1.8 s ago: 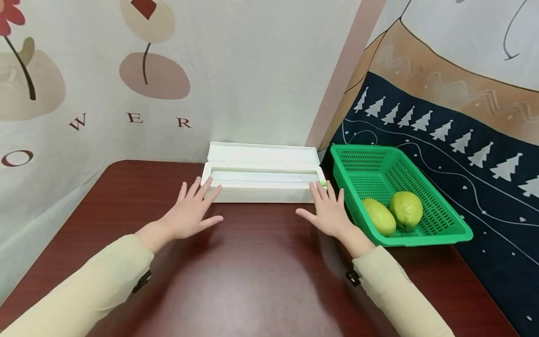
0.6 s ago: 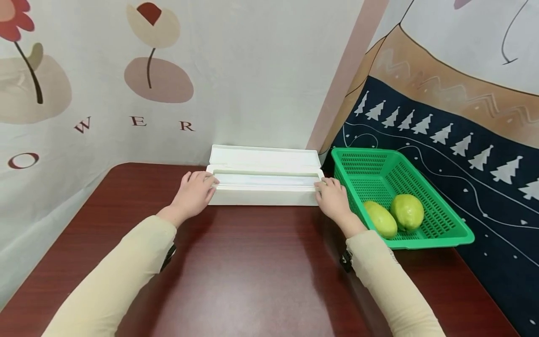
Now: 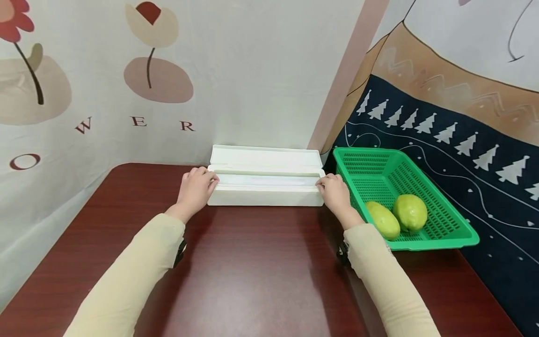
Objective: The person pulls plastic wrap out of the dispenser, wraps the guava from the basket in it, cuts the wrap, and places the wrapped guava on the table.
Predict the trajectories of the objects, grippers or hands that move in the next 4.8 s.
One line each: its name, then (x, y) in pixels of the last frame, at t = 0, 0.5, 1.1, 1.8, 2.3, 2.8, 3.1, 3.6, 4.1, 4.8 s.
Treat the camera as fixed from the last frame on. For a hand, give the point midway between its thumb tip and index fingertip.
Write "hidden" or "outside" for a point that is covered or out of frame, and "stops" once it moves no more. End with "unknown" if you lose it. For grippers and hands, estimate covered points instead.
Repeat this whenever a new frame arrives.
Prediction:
clear plastic wrap: (267, 183) (267, 178) (268, 175) (267, 173) (267, 171) (266, 169) (267, 166) (268, 161) (268, 158) (269, 151)
left hand: (209, 181) (209, 175) (212, 168) (206, 163) (204, 157) (203, 150) (201, 145) (197, 136) (194, 126) (190, 111)
right hand: (310, 185) (311, 175) (308, 170) (313, 163) (317, 157) (321, 152) (324, 148) (329, 140) (334, 132) (343, 120)

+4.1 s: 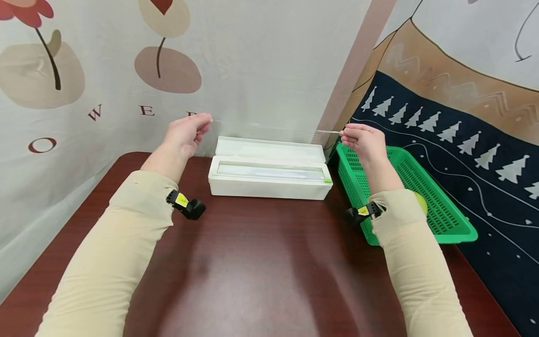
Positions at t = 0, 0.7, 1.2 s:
clear plastic wrap: (273, 150) (275, 143) (275, 138)
left hand: (202, 116) (200, 102) (198, 91)
right hand: (338, 127) (347, 115) (354, 107)

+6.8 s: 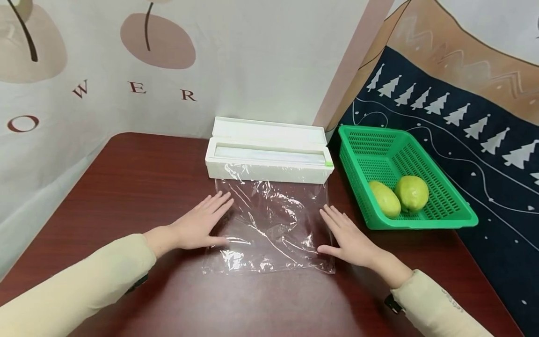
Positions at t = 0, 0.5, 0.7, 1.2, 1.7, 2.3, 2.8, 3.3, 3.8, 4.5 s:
clear plastic wrap: (269, 223) (273, 220) (280, 217) stops
oval green guava: (385, 199) (385, 199) (385, 199) (385, 199) (385, 197) (382, 194) (388, 192) (394, 184) (392, 180) (359, 177)
left hand: (224, 221) (219, 234) (218, 234) unknown
right hand: (313, 230) (320, 247) (327, 248) (376, 182) (378, 188) (375, 192) (381, 185) (387, 175) (387, 170) (354, 169)

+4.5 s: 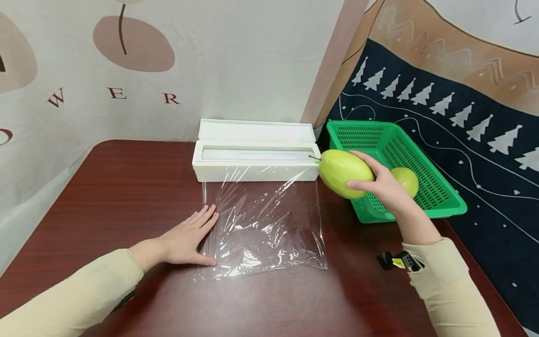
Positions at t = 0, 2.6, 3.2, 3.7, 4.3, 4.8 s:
clear plastic wrap: (264, 225) (264, 225) (264, 225) (264, 225) (246, 208) (247, 208)
oval green guava: (346, 173) (260, 232) stops
right hand: (342, 164) (256, 227) (258, 225) (298, 245) (318, 270) (319, 267)

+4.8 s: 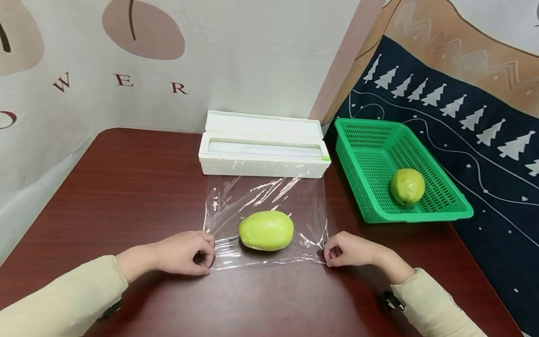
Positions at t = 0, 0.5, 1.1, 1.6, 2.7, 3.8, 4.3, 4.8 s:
clear plastic wrap: (266, 208) (266, 208) (267, 209) (268, 208) (266, 193) (263, 192) stops
oval green guava: (266, 230) (266, 230) (266, 230) (267, 231) (266, 203) (266, 193) (266, 196) (267, 199)
left hand: (198, 273) (194, 274) (192, 273) (190, 267) (195, 208) (200, 183) (201, 185) unknown
right hand: (323, 265) (324, 266) (328, 266) (332, 259) (325, 207) (313, 189) unknown

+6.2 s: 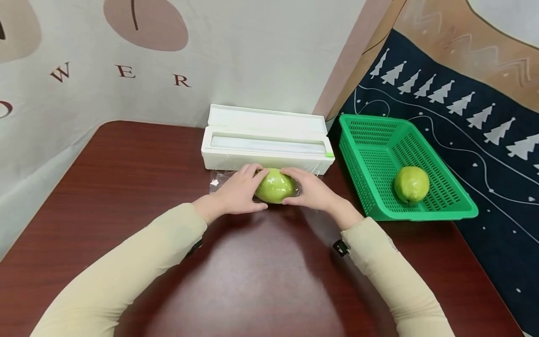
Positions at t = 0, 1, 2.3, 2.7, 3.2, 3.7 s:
left hand: (261, 188) (256, 179) (256, 178) (255, 178) (256, 176) (256, 172)

